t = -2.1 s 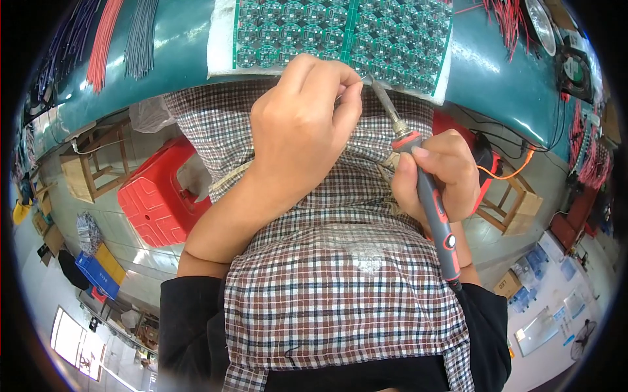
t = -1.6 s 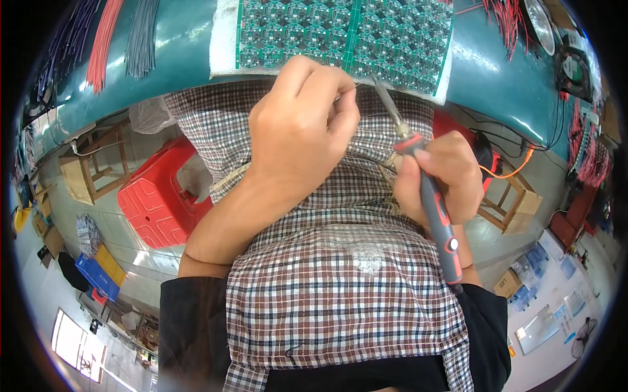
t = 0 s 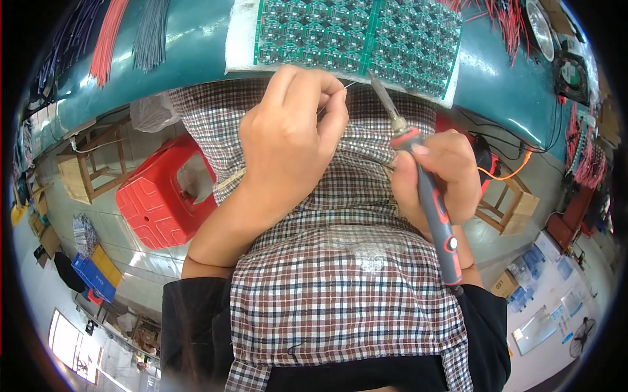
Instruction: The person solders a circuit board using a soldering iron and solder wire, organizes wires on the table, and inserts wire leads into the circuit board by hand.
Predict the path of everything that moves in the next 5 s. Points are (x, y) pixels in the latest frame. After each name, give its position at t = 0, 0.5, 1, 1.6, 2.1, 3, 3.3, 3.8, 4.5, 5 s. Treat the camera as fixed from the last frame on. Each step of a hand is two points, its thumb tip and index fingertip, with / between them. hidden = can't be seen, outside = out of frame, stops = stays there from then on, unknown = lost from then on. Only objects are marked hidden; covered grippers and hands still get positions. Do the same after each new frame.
grey and red soldering iron: (424, 176) (442, 185) (425, 175) (415, 174) (406, 171) (398, 173) (391, 171) (390, 169) (380, 167) (369, 171)
thin silver solder wire: (347, 86) (168, 112) (101, 182) (333, 80) (339, 77) (322, 75) (328, 73) (318, 78) (308, 72) (319, 77)
left hand: (338, 97)/(332, 95) (138, 130)/(133, 121) (27, 208)/(27, 212) (319, 91)/(317, 85) (332, 85)/(324, 83) (313, 83)/(309, 79) (321, 84)/(312, 82) (312, 88)/(307, 83) (300, 81)/(294, 77) (311, 84)/(301, 80)
right hand: (390, 153)/(418, 154) (410, 159)/(439, 162) (397, 147)/(419, 149) (382, 148)/(409, 149) (372, 147)/(399, 144) (364, 150)/(392, 148) (358, 149)/(381, 144) (358, 146)/(380, 142) (349, 145)/(370, 139) (336, 149)/(351, 140)

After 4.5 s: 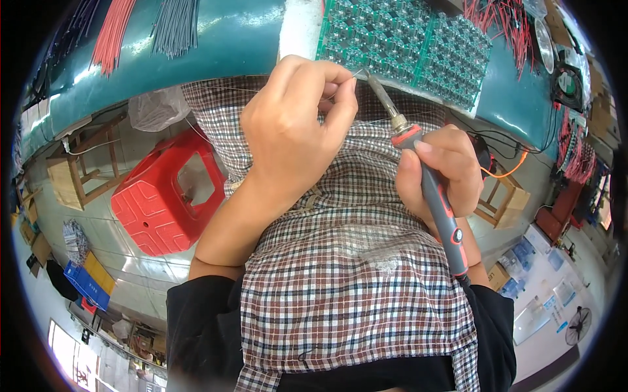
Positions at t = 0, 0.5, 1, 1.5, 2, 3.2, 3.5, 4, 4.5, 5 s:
grey and red soldering iron: (426, 172) (418, 177) (417, 176) (420, 178) (436, 191) (387, 165) (407, 183) (428, 182) (420, 177) (435, 174)
thin silver solder wire: (354, 75) (363, 81) (343, 83) (342, 80) (341, 80) (324, 68) (322, 77) (354, 76) (360, 75) (347, 72)
left hand: (344, 84)/(341, 79) (353, 88)/(346, 83) (336, 95)/(331, 92) (334, 91)/(327, 89) (332, 92)/(327, 87) (314, 77)/(311, 70) (313, 88)/(311, 81) (339, 88)/(339, 82) (345, 86)/(345, 79) (335, 82)/(334, 74)
right hand: (393, 150)/(422, 148) (381, 154)/(407, 148) (383, 154)/(410, 151) (386, 152)/(409, 151) (400, 166)/(432, 162) (352, 143)/(370, 138) (371, 160)/(395, 155) (398, 153)/(423, 152) (391, 151)/(410, 149) (400, 149)/(429, 147)

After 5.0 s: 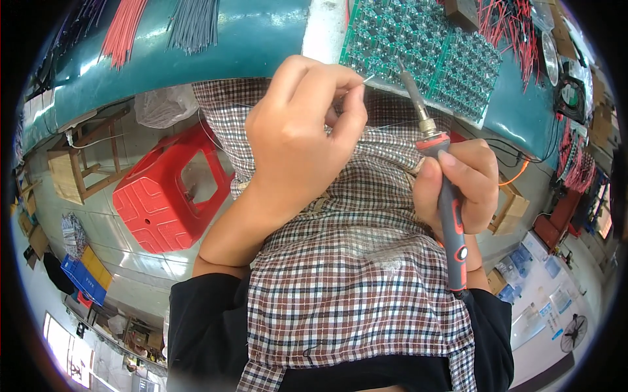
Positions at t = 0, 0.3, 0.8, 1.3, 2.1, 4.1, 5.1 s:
grey and red soldering iron: (446, 183) (435, 175) (423, 160) (412, 158) (436, 170) (427, 167) (423, 173)
thin silver solder wire: (366, 80) (338, 58) (343, 55) (344, 54) (344, 57) (366, 64) (367, 70)
left hand: (353, 89)/(354, 82) (327, 66)/(326, 63) (332, 64)/(328, 60) (333, 62)/(331, 57) (335, 72)/(331, 66) (354, 72)/(349, 69) (352, 75)/(347, 71)
right hand: (413, 158)/(442, 158) (398, 148)/(430, 144) (386, 133)/(415, 131) (379, 133)/(400, 127) (397, 144)/(430, 139) (393, 142)/(419, 136) (389, 144)/(415, 140)

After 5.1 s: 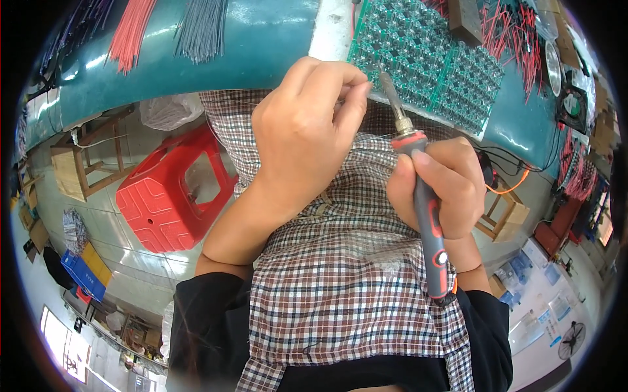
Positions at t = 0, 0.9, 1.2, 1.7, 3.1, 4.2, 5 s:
grey and red soldering iron: (423, 185) (432, 193) (437, 192) (423, 174) (432, 180) (447, 184) (447, 189)
thin silver solder wire: (371, 81) (369, 82) (367, 78) (364, 71) (384, 84) (397, 90) (383, 84)
left hand: (356, 86)/(352, 82) (356, 88)/(351, 83) (356, 89)/(354, 84) (356, 85)/(350, 82) (366, 90)/(368, 83) (382, 95)/(384, 89) (369, 93)/(371, 86)
right hand: (391, 156)/(415, 154) (400, 167)/(428, 163) (406, 161)/(434, 161) (393, 148)/(418, 147) (399, 153)/(425, 151) (418, 155)/(446, 157) (416, 161)/(447, 163)

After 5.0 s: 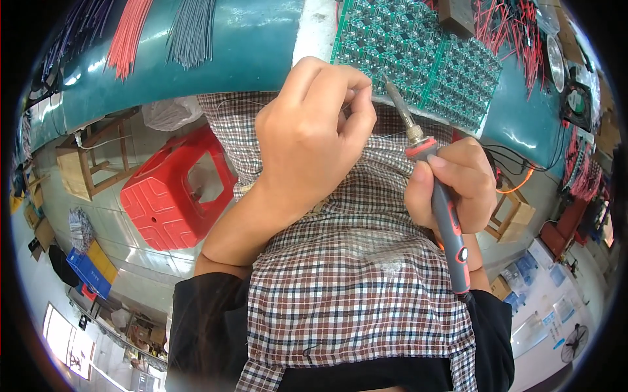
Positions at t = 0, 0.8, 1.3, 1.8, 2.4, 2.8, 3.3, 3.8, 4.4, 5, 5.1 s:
grey and red soldering iron: (439, 189) (455, 196) (457, 191) (447, 185) (465, 199) (468, 194) (459, 189) (470, 200) (477, 199) (468, 191) (465, 190)
thin silver solder wire: (372, 82) (379, 95) (403, 91) (407, 92) (402, 101) (421, 97) (421, 97) (412, 101) (423, 102) (430, 101) (431, 101)
left hand: (358, 91)/(359, 85) (367, 101)/(365, 96) (389, 100)/(389, 93) (391, 96)/(391, 92) (389, 108)/(389, 104) (404, 101)/(408, 98) (409, 105)/(407, 103) (397, 104)/(401, 103) (407, 106)/(411, 103) (415, 103)/(417, 100) (416, 104)/(418, 101)
right hand: (407, 160)/(437, 161) (429, 169)/(459, 173) (431, 162)/(459, 165) (419, 155)/(444, 157) (439, 173)/(470, 176) (444, 165)/(471, 168) (431, 163)/(457, 165) (442, 172)/(471, 175) (452, 173)/(479, 177) (443, 164)/(469, 167) (441, 163)/(467, 166)

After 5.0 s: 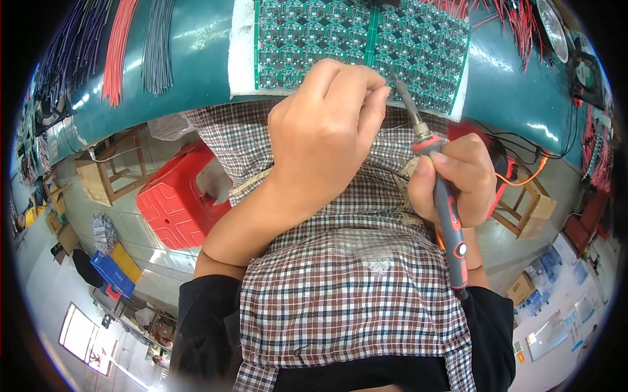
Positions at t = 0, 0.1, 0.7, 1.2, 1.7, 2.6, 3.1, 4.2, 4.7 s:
grey and red soldering iron: (443, 185) (439, 183) (455, 199) (460, 189) (451, 186) (478, 194) (468, 186) (470, 192) (454, 186)
thin silver solder wire: (390, 85) (391, 85) (383, 93) (401, 87) (406, 89) (415, 92) stops
left hand: (374, 90)/(372, 86) (375, 91)/(373, 86) (366, 97)/(366, 96) (384, 92)/(385, 88) unknown
right hand: (414, 154)/(439, 156) (411, 153)/(436, 155) (428, 169)/(456, 172) (431, 159)/(459, 162) (423, 155)/(446, 158) (454, 164)/(478, 169) (439, 157)/(465, 162) (442, 163)/(469, 168) (430, 159)/(453, 163)

